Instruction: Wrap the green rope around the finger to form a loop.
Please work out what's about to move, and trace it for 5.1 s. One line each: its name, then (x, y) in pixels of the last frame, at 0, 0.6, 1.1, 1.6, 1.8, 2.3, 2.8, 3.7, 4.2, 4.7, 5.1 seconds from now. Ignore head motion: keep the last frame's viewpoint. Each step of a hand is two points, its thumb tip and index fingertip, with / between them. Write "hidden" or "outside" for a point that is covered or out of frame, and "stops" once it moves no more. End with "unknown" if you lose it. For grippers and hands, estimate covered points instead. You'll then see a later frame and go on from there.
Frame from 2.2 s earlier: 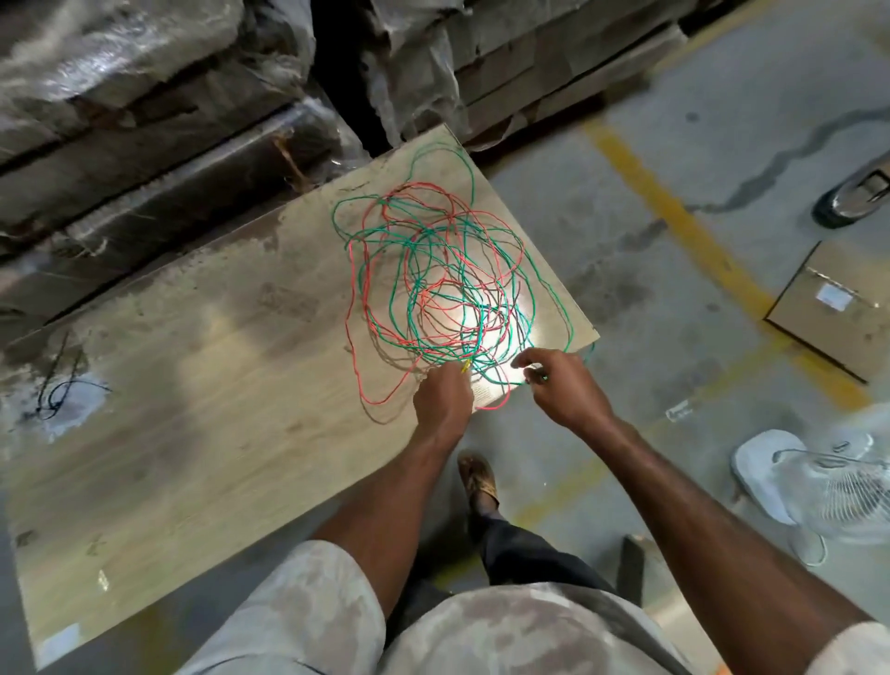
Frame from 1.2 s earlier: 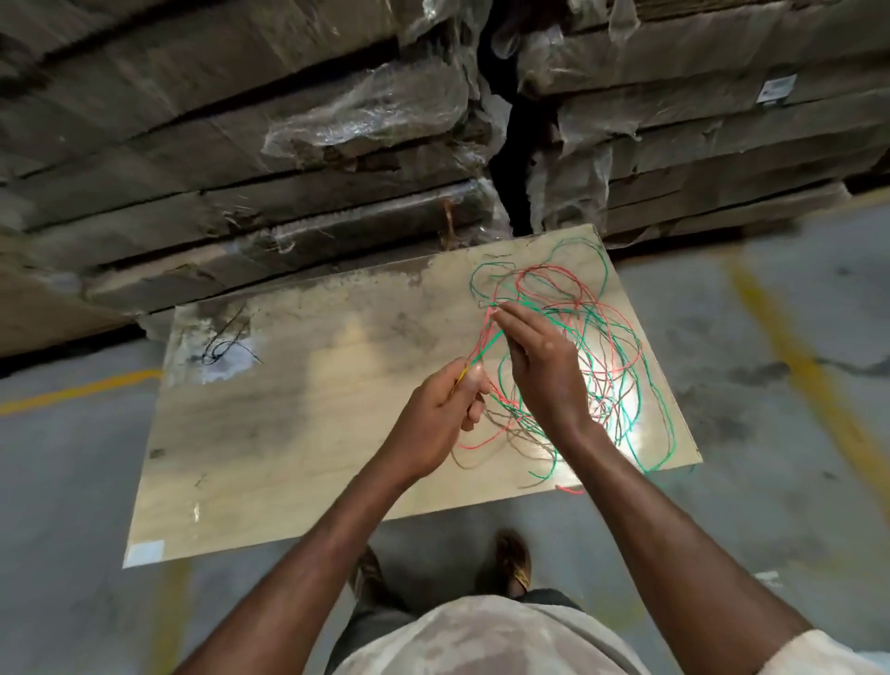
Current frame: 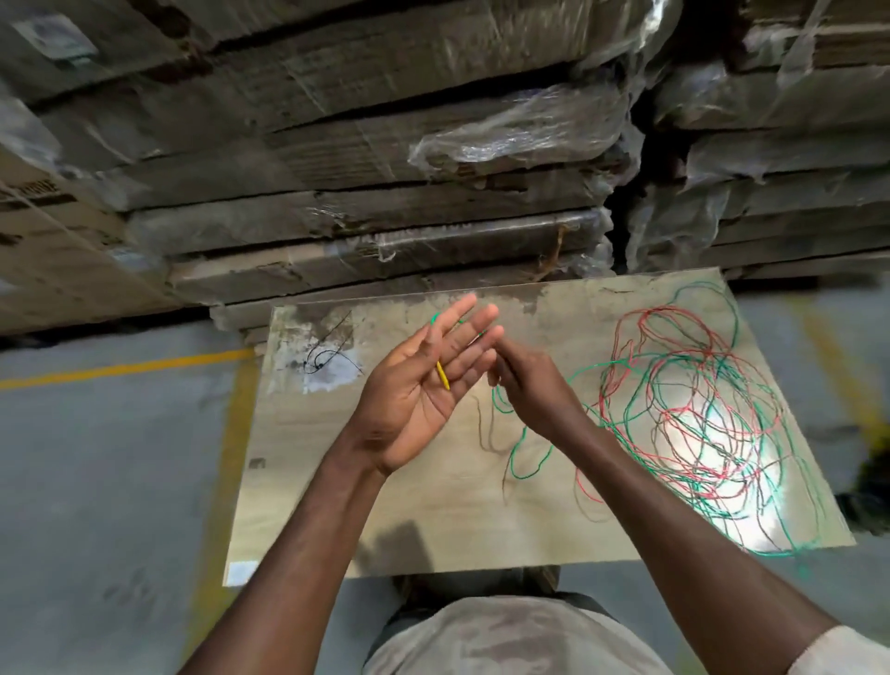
green rope with yellow tip: (501, 401) (453, 378) (431, 354) (412, 354) (395, 375) (441, 375) (390, 339) (452, 385) (435, 363) (388, 311) (477, 372)
left hand: (444, 334)/(472, 311) (407, 308)/(424, 288) (433, 328)/(471, 300) (368, 264)/(373, 225) (364, 269)/(370, 236) (436, 377)/(468, 364) (366, 313)/(393, 275) (452, 383)/(485, 372) (417, 332)/(451, 298) (368, 273)/(381, 249) (479, 360)/(516, 365)
right hand: (489, 351)/(475, 348) (486, 379)/(478, 385) (479, 277)/(484, 285) (452, 399)/(430, 394) (463, 410)/(458, 421) (518, 254)/(520, 268) (501, 343)/(498, 354) (540, 272)/(546, 292) (513, 330)/(516, 343) (497, 398)/(491, 404) (534, 264)/(535, 271)

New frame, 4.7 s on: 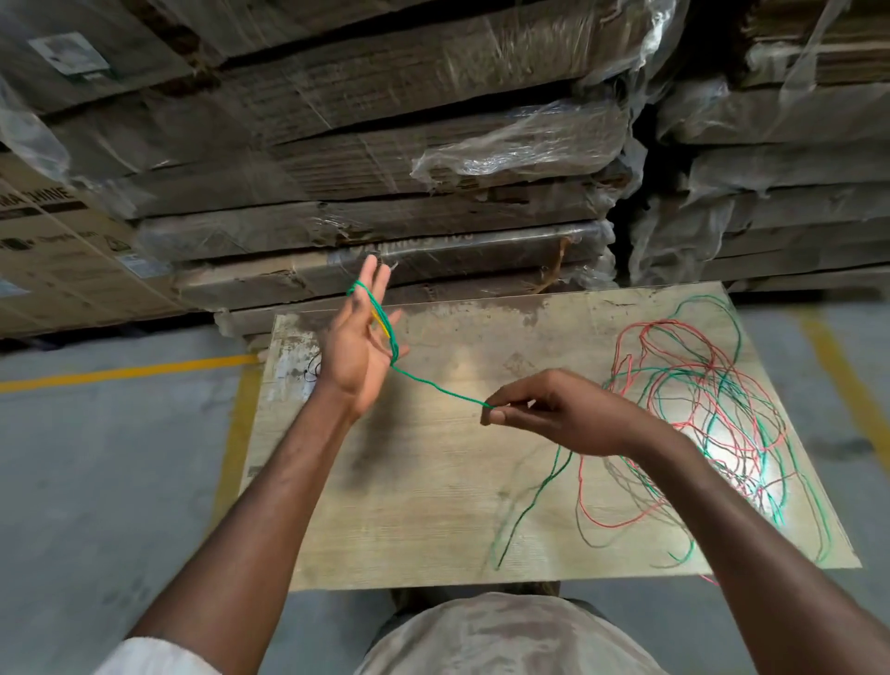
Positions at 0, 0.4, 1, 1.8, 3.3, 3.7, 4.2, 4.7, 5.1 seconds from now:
green rope with yellow tip: (384, 326) (471, 388) (410, 332) (418, 355) (385, 343) (442, 402) (435, 375) (396, 297) (431, 320)
left hand: (365, 288)/(379, 263) (473, 377)/(511, 382) (387, 294)/(413, 264) (427, 352)/(446, 397) (403, 345)/(419, 352) (443, 394)/(479, 391) (406, 339)/(459, 301) (365, 262)/(383, 233) (436, 315)/(458, 302)
right hand: (489, 416)/(485, 422) (529, 281)/(531, 288) (489, 387)/(475, 386) (512, 317)/(518, 330) (536, 351)/(529, 359) (579, 241)/(578, 232) (529, 340)/(533, 330) (472, 421)/(467, 441) (492, 357)/(502, 377)

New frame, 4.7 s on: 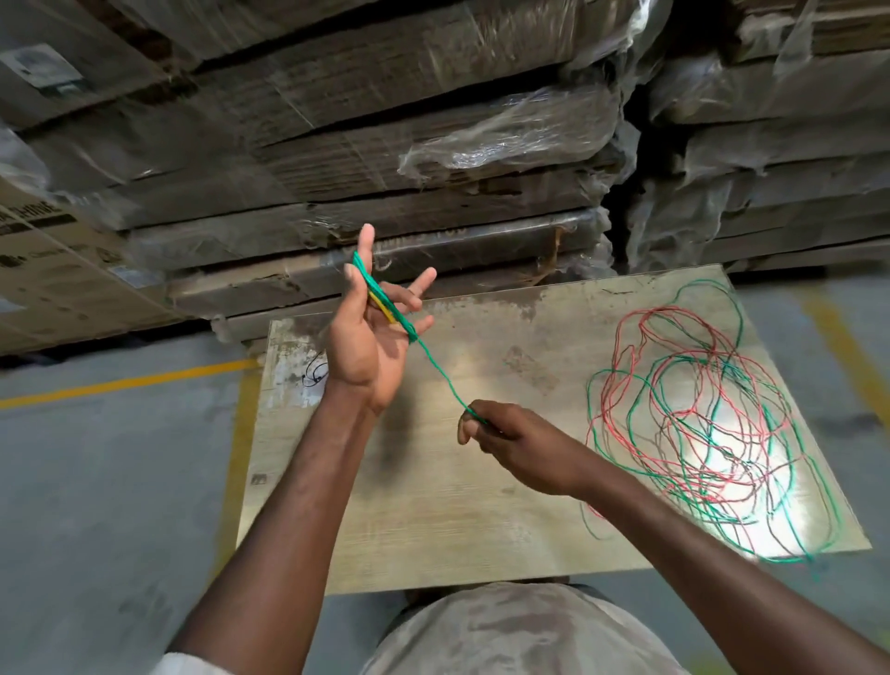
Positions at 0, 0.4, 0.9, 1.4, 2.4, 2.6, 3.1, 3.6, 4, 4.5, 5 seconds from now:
green rope with yellow tip: (385, 302) (422, 325) (451, 399) (401, 340) (455, 408) (455, 408) (389, 331) (391, 338) (448, 388) (399, 347) (380, 317)
left hand: (351, 268)/(368, 237) (428, 317)/(450, 303) (447, 382)/(493, 370) (367, 307)/(403, 268) (460, 387)/(494, 373) (449, 388)/(490, 355) (352, 295)/(387, 253) (400, 327)/(419, 303) (445, 369)/(490, 353) (361, 312)/(407, 270) (371, 301)/(404, 289)
right hand: (469, 424)/(465, 445) (484, 361)/(496, 381) (529, 265)/(531, 283) (476, 363)/(471, 382) (528, 251)/(535, 273) (508, 285)/(517, 301) (464, 418)/(445, 423) (506, 379)/(495, 393) (507, 260)/(511, 284) (466, 399)/(449, 406) (461, 447)/(441, 453)

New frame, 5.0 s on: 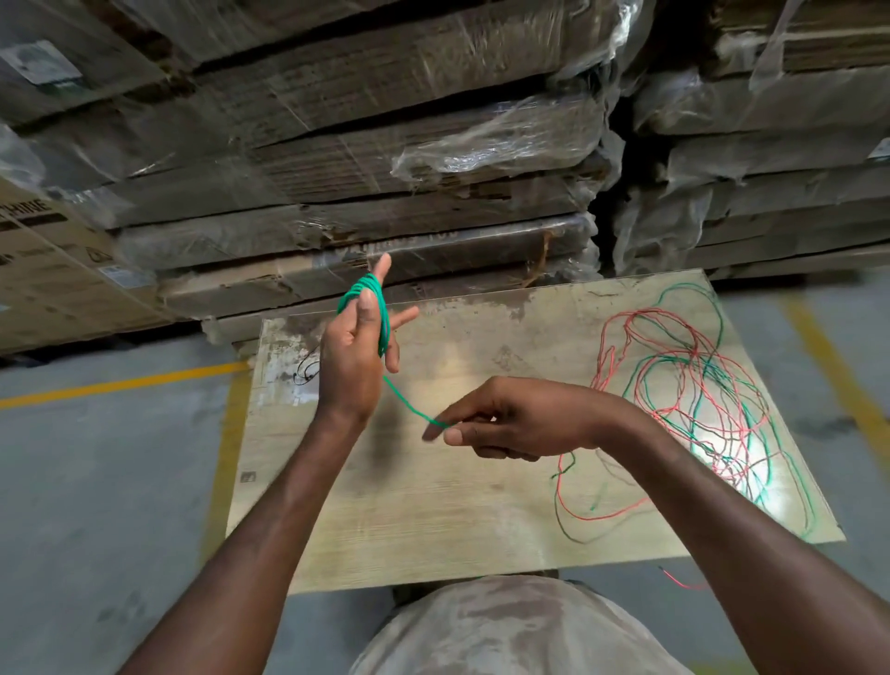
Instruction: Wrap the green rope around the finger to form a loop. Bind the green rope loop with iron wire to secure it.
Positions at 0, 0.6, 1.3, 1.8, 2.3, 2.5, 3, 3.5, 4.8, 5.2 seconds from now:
green rope with yellow tip: (373, 306) (430, 407) (353, 318) (384, 315) (439, 397) (439, 401) (431, 377) (440, 366) (448, 400) (356, 395)
left hand: (364, 291)/(396, 282) (430, 386)/(471, 392) (320, 288)/(360, 247) (397, 310)/(426, 319) (443, 368)/(480, 374) (439, 371)/(485, 372) (410, 321)/(460, 367) (392, 298)/(425, 351) (422, 383)/(433, 356) (319, 377)/(338, 374)
right hand: (450, 430)/(430, 437) (502, 254)/(508, 279) (459, 403)/(450, 415) (463, 404)/(458, 419) (478, 320)/(476, 320) (471, 325)/(468, 323) (472, 358)/(467, 356) (468, 352)/(468, 339) (476, 382)/(464, 376) (381, 384)/(372, 377)

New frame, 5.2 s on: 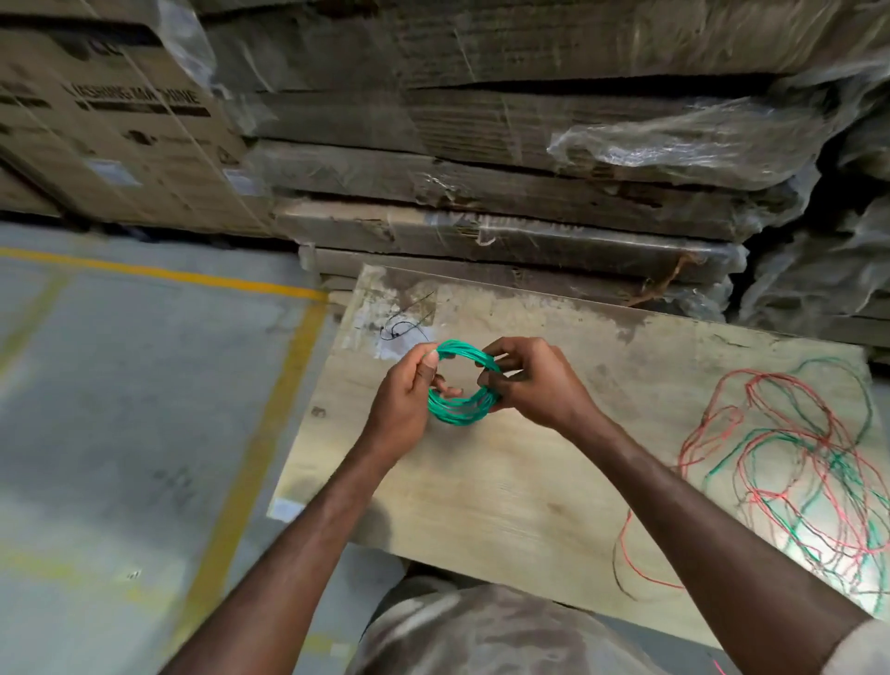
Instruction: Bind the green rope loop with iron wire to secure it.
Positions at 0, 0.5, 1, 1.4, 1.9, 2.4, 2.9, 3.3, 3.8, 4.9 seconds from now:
green rope with yellow tip: (462, 381) (376, 359) (346, 343) (347, 348) (352, 350) (357, 351) (374, 363) (357, 395) (371, 368) (403, 356)
black wire ties: (405, 324) (405, 324) (396, 320) (394, 316) (400, 319) (397, 311) (419, 323) (399, 317) (419, 340) (408, 323)
left hand: (434, 353)/(450, 354) (351, 328)/(362, 344) (324, 323)/(324, 338) (331, 322)/(331, 336) (333, 321)/(337, 336) (341, 325)/(346, 330) (359, 337)/(362, 346) (336, 374)/(346, 377) (348, 347)/(358, 353) (393, 329)/(395, 333)
right hand: (489, 378)/(481, 367) (386, 342)/(389, 344) (418, 325)/(412, 328) (409, 312)/(418, 316) (426, 332)/(420, 333) (422, 319)/(416, 319) (445, 334)/(437, 332) (426, 320)/(420, 324) (446, 340)/(439, 341) (425, 324)/(421, 323)

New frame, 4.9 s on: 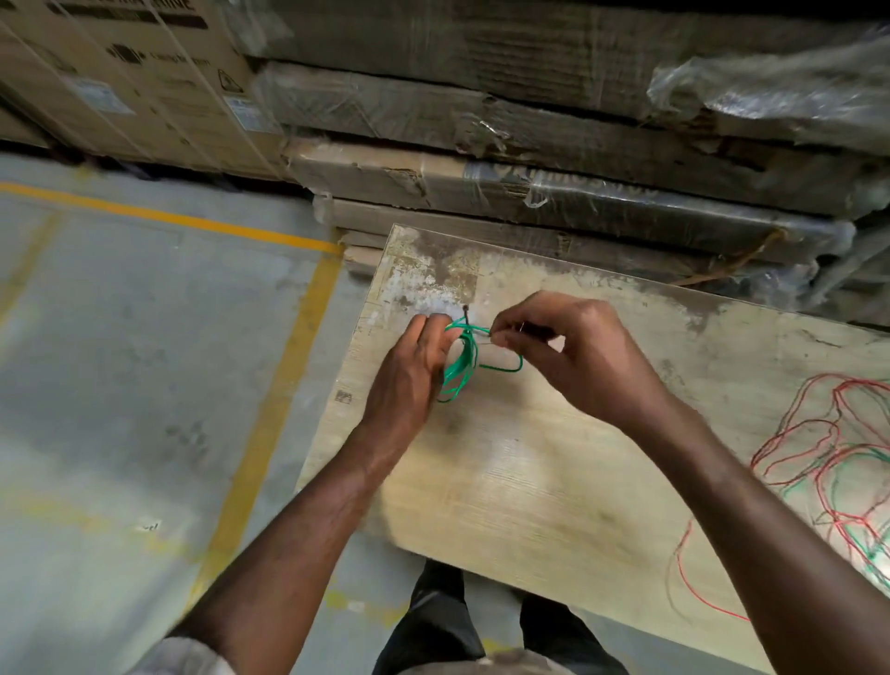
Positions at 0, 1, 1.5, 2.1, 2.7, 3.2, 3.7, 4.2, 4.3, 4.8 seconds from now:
green rope with yellow tip: (460, 359) (617, 406) (617, 409) (647, 419) (655, 423) (660, 426) stops
black wire ties: (480, 328) (608, 355) (629, 381) (689, 326) (699, 323) (700, 326) (699, 324) (702, 327) (704, 327) (710, 329)
left hand: (451, 327)/(449, 328) (593, 322)/(596, 356) (599, 324)/(612, 356) (646, 323)/(663, 316) (660, 323)/(669, 316) (663, 326)/(676, 320) (659, 326)/(679, 320) (670, 329)/(687, 327) (670, 330)/(687, 328) (680, 334)/(678, 310)
right hand: (502, 332)/(496, 329) (628, 368)/(656, 385) (686, 423)/(705, 416) (757, 353)/(743, 342) (764, 348)/(754, 332) (768, 355)/(754, 337) (769, 355)/(751, 342) (773, 354)/(752, 345) (772, 356)/(754, 346) (772, 351)/(763, 330)

